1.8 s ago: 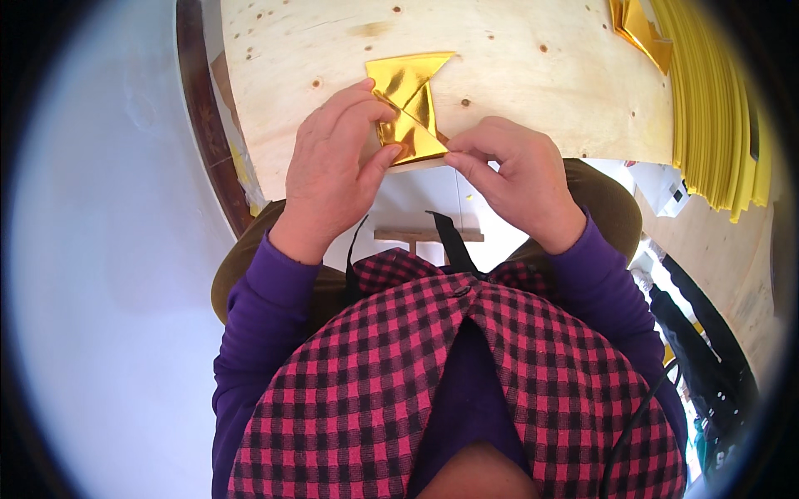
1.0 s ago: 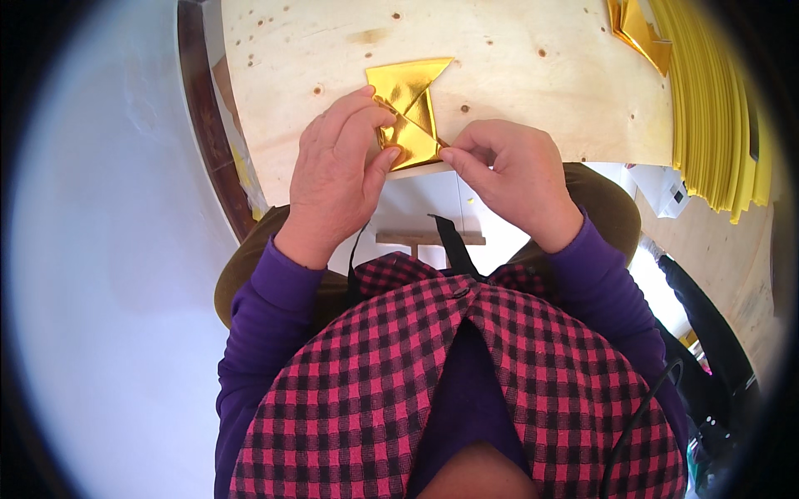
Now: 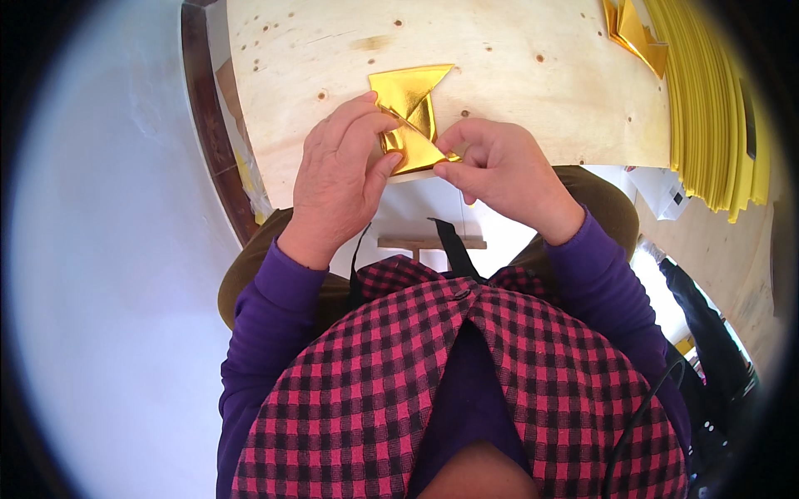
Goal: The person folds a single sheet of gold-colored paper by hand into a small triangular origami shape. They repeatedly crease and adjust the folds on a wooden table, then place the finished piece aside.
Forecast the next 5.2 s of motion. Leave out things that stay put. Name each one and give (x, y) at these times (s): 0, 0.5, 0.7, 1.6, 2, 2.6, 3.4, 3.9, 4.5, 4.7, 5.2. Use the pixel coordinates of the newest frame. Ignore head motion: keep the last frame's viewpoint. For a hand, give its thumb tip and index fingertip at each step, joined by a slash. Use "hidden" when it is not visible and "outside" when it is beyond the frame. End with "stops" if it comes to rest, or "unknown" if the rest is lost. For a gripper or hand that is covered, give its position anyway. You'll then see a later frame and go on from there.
folded gold foil paper: (409, 119) (409, 118) (408, 118) (410, 122) (410, 121) (409, 122) (407, 121) (413, 119) (430, 127) (440, 129) (464, 141)
left hand: (391, 157)/(393, 123) (390, 157)/(389, 120) (399, 166)/(377, 112) (392, 180)/(390, 168) (393, 178)/(392, 164) (394, 168)/(385, 141) (385, 152)/(384, 109) (387, 151)/(398, 97) (417, 162)/(407, 114) (429, 160)/(415, 112) (448, 179)/(432, 130)
right hand: (437, 169)/(442, 162) (437, 174)/(447, 167) (439, 168)/(446, 165) (442, 173)/(443, 167) (441, 176)/(448, 176) (444, 165)/(453, 171) (435, 159)/(454, 167) (436, 158)/(453, 159) (452, 200)/(448, 205) (445, 177)/(429, 180) (468, 170)/(449, 166)

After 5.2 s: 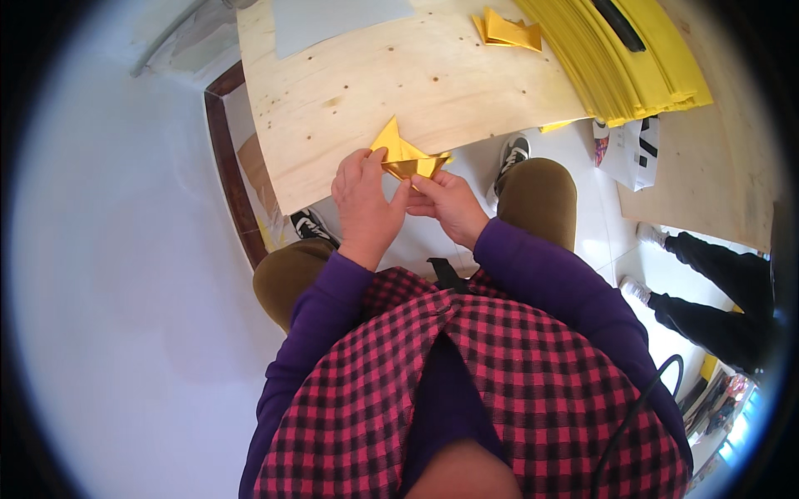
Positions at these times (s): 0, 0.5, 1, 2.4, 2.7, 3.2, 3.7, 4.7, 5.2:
folded gold foil paper: (406, 155) (382, 109) (352, 76) (360, 79) (366, 78) (362, 79) (374, 81) (350, 112) (346, 112)
left hand: (401, 183)/(379, 149) (380, 160)/(369, 129) (345, 116)/(351, 95) (360, 117)/(368, 104) (361, 116)/(365, 103) (365, 115)/(369, 101) (367, 118)/(369, 105) (339, 122)/(353, 102) (332, 121)/(349, 104)
right hand: (415, 175)/(406, 179) (401, 137)/(389, 140) (374, 92)/(360, 100) (382, 99)/(372, 105) (382, 102)/(372, 108) (387, 95)/(374, 105) (378, 104)/(373, 110) (366, 135)/(369, 101) (383, 128)/(379, 103)

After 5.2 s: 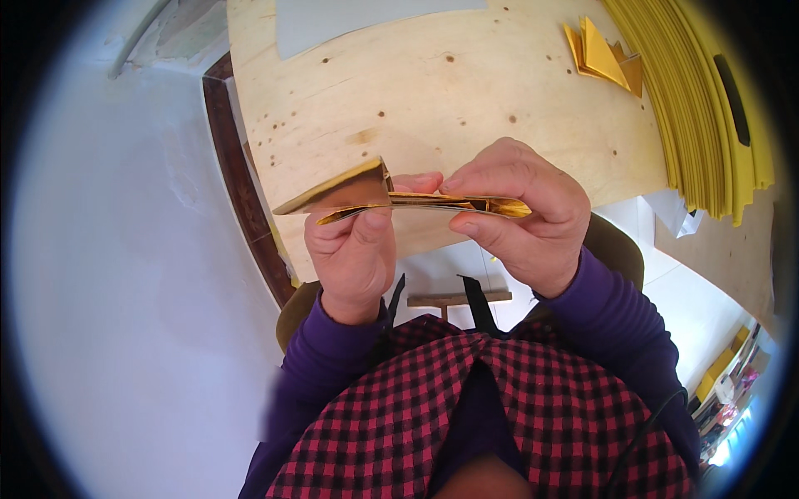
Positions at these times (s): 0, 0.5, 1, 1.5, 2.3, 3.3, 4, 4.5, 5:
folded gold foil paper: (395, 198) (386, 186) (379, 180) (370, 179) (368, 176) (361, 151) (386, 146) (406, 139) (414, 150)
left hand: (373, 220)/(397, 178) (369, 234)/(369, 174) (368, 239)/(359, 167) (362, 236)/(355, 169) (357, 231)/(358, 171) (340, 191)/(358, 172) (383, 189)/(406, 185) (393, 185)/(414, 176) (374, 181)/(367, 155)
right hand: (449, 229)/(449, 190) (450, 208)/(450, 189) (448, 200)/(446, 187) (447, 193)/(439, 184) (445, 178)/(430, 175) (490, 125)/(445, 139) (402, 178)/(398, 175) (425, 168)/(421, 164) (432, 174)/(435, 167)

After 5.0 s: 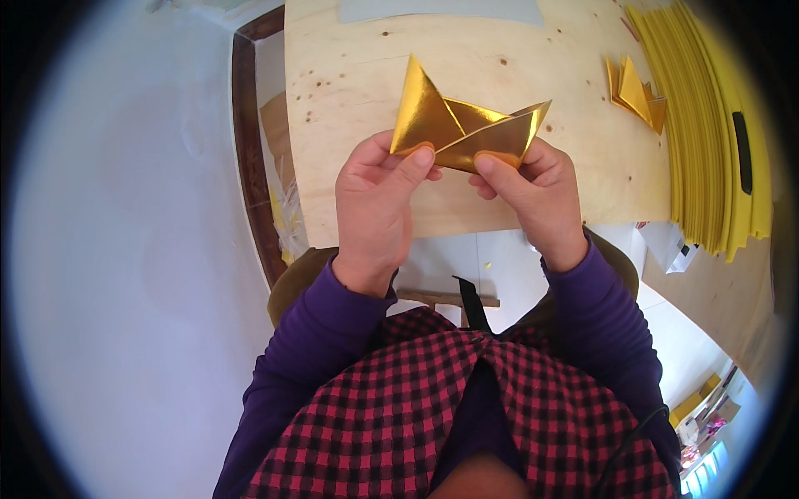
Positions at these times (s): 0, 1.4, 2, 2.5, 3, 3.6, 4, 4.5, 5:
folded gold foil paper: (463, 132) (465, 138) (469, 141) (463, 168) (470, 184) stops
left hand: (422, 152)/(418, 126) (428, 161)/(424, 135) (436, 165)/(430, 139) (446, 193)/(429, 157) (437, 224)/(440, 206) (445, 220)/(461, 209) (446, 220)/(460, 209) (452, 227)/(464, 212) (458, 230)/(474, 207)
right hand: (475, 159)/(475, 154) (482, 159)/(476, 150) (484, 161)/(478, 152) (482, 181)/(482, 152) (486, 190)/(492, 146) (516, 176)/(526, 142) (488, 235)/(497, 172) unknown

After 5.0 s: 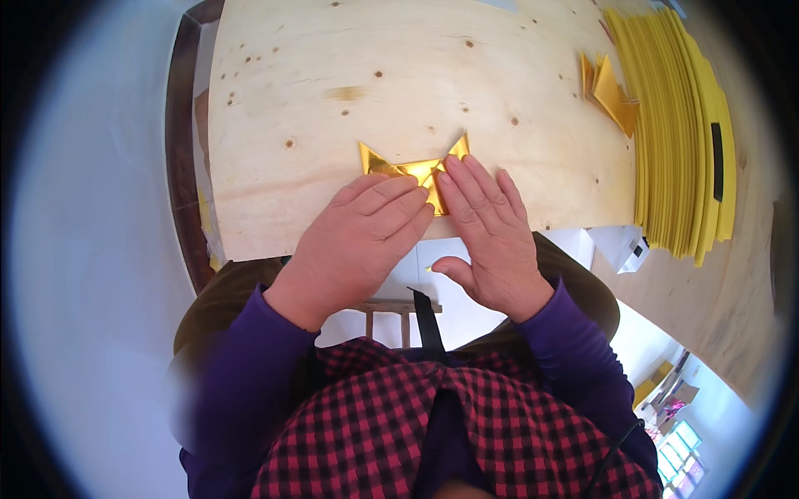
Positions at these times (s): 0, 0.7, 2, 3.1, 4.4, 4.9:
left hand: (405, 236)/(424, 210) (411, 251)/(428, 220) (405, 250)/(427, 223) (406, 252)/(425, 225) (405, 251)/(426, 224) (399, 231)/(422, 211)
right hand: (423, 268)/(441, 173) (431, 261)/(457, 169) unknown

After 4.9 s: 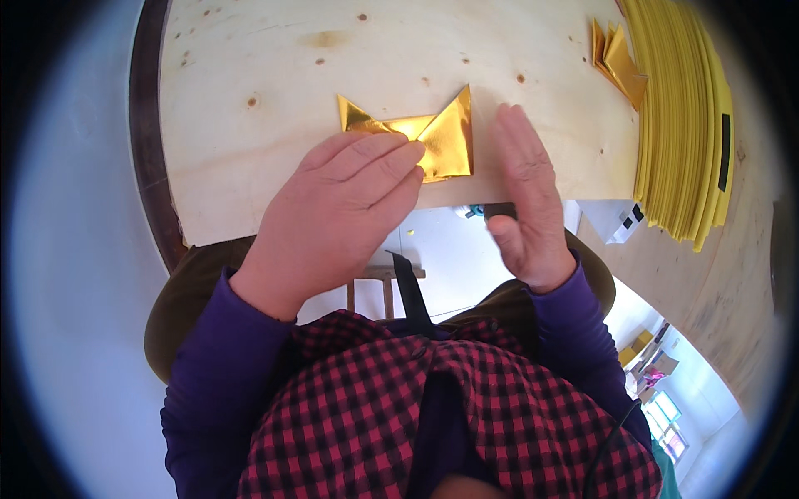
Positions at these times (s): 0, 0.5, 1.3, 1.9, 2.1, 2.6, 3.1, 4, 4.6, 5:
folded gold foil paper: (413, 145) (408, 144) (417, 140) (420, 138) (418, 137) (413, 126) (416, 132) (455, 187) (449, 427) (467, 438)
left hand: (386, 199)/(412, 176) (382, 195)/(407, 174) (399, 195)/(410, 179) (403, 195)/(414, 183) (402, 189)/(412, 177) (398, 181)/(416, 164) (384, 189)/(406, 169) (376, 253)/(370, 210) (413, 417)/(432, 374) (445, 447)/(459, 409)
right hand: (472, 230)/(493, 120) (446, 235)/(448, 155) (427, 225)/(449, 117) (436, 196)/(459, 100) (437, 192)/(458, 98) (432, 209)/(431, 132) (443, 186)/(444, 126) (486, 212)/(468, 204) (466, 446)/(531, 462) (484, 437)/(500, 455)

